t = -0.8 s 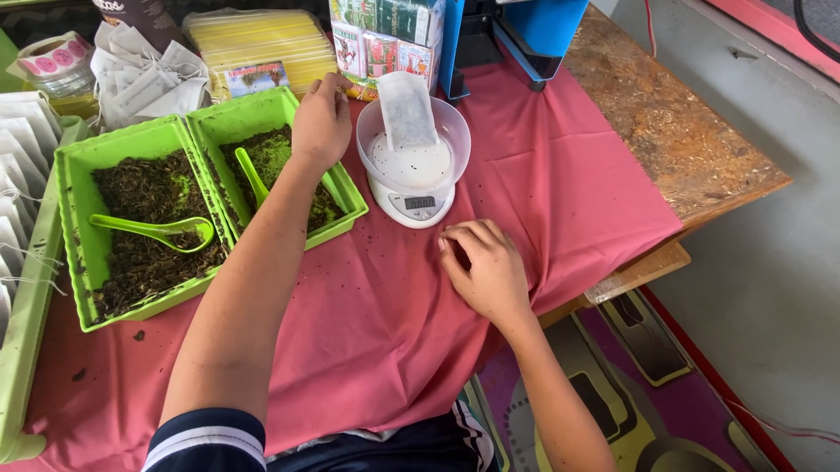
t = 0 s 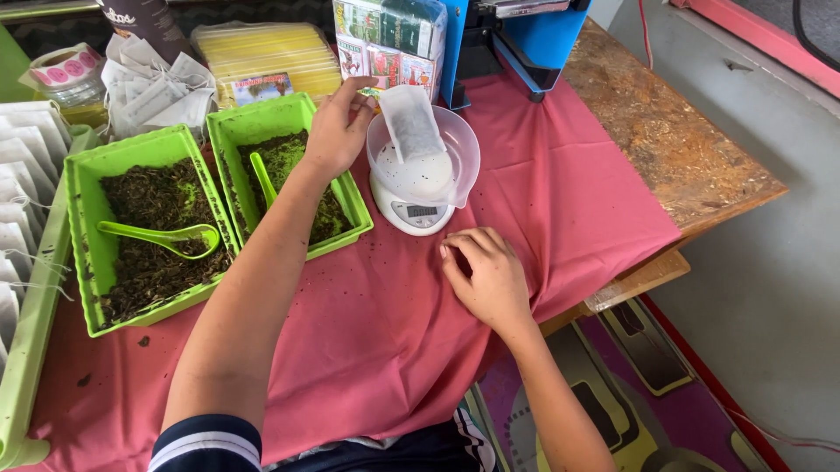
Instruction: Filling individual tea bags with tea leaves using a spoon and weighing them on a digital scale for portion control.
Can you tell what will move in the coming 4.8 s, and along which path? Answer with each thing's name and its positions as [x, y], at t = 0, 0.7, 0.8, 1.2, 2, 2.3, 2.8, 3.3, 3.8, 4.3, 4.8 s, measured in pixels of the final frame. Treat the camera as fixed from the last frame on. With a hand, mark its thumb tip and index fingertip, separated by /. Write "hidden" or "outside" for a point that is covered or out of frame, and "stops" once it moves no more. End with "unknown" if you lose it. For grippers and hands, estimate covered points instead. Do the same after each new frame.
left hand: [368, 104]/[379, 85] [376, 118]/[375, 96] [375, 117]/[374, 94] [371, 114]/[370, 90] [363, 120]/[376, 111] stops
right hand: [447, 253]/[447, 247] [442, 250]/[457, 201] [440, 251]/[455, 201] [437, 255]/[456, 197] [436, 254]/[451, 198] stops

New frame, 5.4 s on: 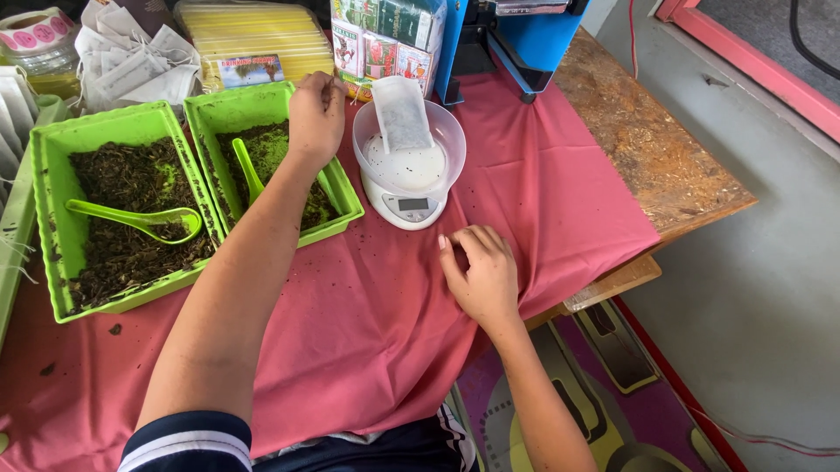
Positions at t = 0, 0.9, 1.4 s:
right hand: [445, 240]/[456, 256] [424, 250]/[422, 218] [428, 250]/[424, 216]

